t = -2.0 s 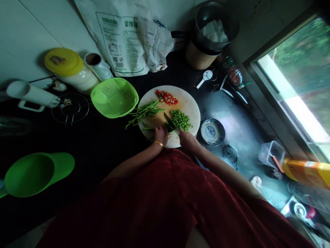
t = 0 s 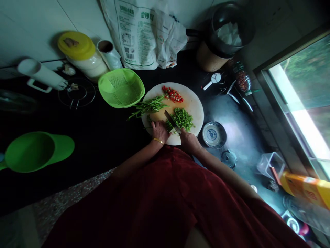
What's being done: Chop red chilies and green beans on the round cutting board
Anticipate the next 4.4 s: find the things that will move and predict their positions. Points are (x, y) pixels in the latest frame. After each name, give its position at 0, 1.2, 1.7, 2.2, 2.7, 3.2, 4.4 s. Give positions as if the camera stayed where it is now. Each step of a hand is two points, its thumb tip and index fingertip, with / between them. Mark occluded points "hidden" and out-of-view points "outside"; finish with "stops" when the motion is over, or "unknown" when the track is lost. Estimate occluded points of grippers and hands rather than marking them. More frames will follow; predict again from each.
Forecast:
kitchen cleaver: (172, 122) (189, 119) (172, 122) (169, 120) (170, 121) (167, 118) (167, 122)
left hand: (170, 131)/(164, 122) (174, 119)/(172, 118) (171, 130)/(163, 122) (169, 132)/(165, 126) stops
right hand: (181, 135)/(181, 134) (192, 134)/(192, 132) (181, 136)/(179, 134) (179, 133)/(177, 130) (180, 133)/(179, 131) (175, 129)/(174, 127) (177, 134)/(176, 132)

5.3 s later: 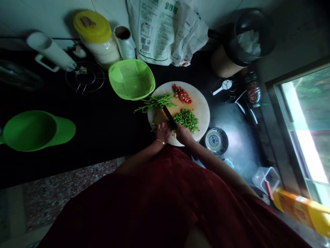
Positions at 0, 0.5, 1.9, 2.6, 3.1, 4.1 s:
kitchen cleaver: (170, 118) (174, 121) (179, 115) (182, 118) (178, 121) (174, 118)
small bunch of green beans: (166, 128) (169, 127) (169, 125) (173, 126) (169, 126) (166, 126)
left hand: (172, 129)/(169, 123) (170, 132)/(170, 123) (171, 128)/(170, 125) (177, 131)/(175, 128) (168, 126)/(166, 124) (165, 124)/(165, 123)
right hand: (178, 131)/(177, 128) (182, 135)/(181, 133) (182, 128)/(182, 127) (187, 132)/(187, 131) (184, 135)/(184, 132) (179, 130)/(179, 128)

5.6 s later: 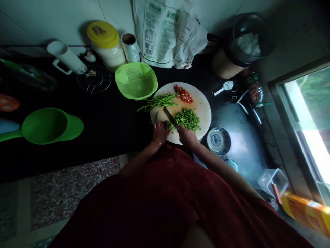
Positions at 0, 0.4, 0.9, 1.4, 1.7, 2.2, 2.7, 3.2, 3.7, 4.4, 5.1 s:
kitchen cleaver: (172, 119) (169, 119) (167, 122) (174, 117) (189, 114) (179, 119) (169, 120) (169, 119) (171, 118) (169, 119) (168, 121)
small bunch of green beans: (169, 126) (168, 126) (168, 126) (171, 123) (174, 122) (168, 124) stops
left hand: (170, 130)/(167, 121) (169, 130)/(170, 127) (168, 129)/(170, 127) (171, 129)/(171, 127) (176, 124)/(176, 122) (166, 124)/(165, 123) (168, 129)/(167, 127) (166, 126)/(164, 121) (166, 126)/(165, 123) (167, 128)/(168, 126) (168, 128)/(168, 126)
right hand: (180, 131)/(180, 130) (179, 131)/(177, 129) (180, 135)/(176, 132) (182, 129)/(182, 129) (194, 129)/(194, 128) (186, 134)/(185, 133) (179, 134)/(176, 131) (176, 130)/(176, 127) (177, 130)/(177, 128) (178, 131)/(177, 130) (180, 135)/(177, 132)

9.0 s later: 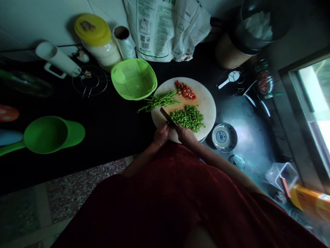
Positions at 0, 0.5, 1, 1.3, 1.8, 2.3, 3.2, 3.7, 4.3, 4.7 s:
kitchen cleaver: (169, 118) (167, 121) (170, 121) (169, 117) (166, 119) (165, 121) (166, 123) (168, 123) (178, 123) (183, 120)
left hand: (171, 129)/(170, 129) (171, 129)/(170, 129) (170, 129)/(171, 128) (170, 129)/(171, 128) (169, 129)/(170, 129) (168, 130)/(169, 130) (167, 131)/(167, 131) (166, 132)/(167, 132) (160, 113)/(160, 105) (166, 107)/(162, 100)
right hand: (179, 132)/(177, 130) (179, 133)/(176, 130) (181, 134)/(178, 131) (179, 131)/(178, 129) (178, 134)/(176, 130) (177, 136)/(175, 132) (178, 137)/(175, 134) (178, 135)/(178, 134) (184, 132)/(183, 132) (188, 130)/(188, 129)

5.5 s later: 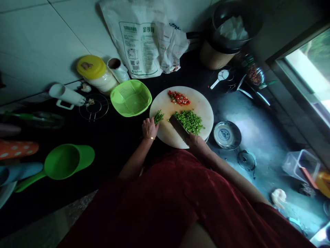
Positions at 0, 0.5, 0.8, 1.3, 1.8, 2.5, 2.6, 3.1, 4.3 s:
kitchen cleaver: (179, 127) (181, 123) (182, 125) (170, 121) (171, 119) (173, 118) (173, 118) stops
bunch of long green beans: (154, 121) (163, 130) (165, 131) (164, 130) (165, 130) (166, 130) (168, 129) stops
left hand: (158, 123)/(153, 119) (171, 131)/(166, 123) (169, 131)/(167, 124) (169, 132)/(167, 124) (170, 132)/(168, 125) (171, 131)/(169, 126) (172, 130)/(170, 125) (173, 130)/(170, 125) (173, 129)/(166, 121)
right hand: (187, 139)/(187, 138) (190, 135)/(189, 134) (190, 136)/(188, 134) (182, 133)/(179, 131) (180, 132)/(179, 129) (180, 130)/(180, 128) (182, 130)/(181, 129) (181, 131)/(181, 128) (185, 134)/(184, 132)

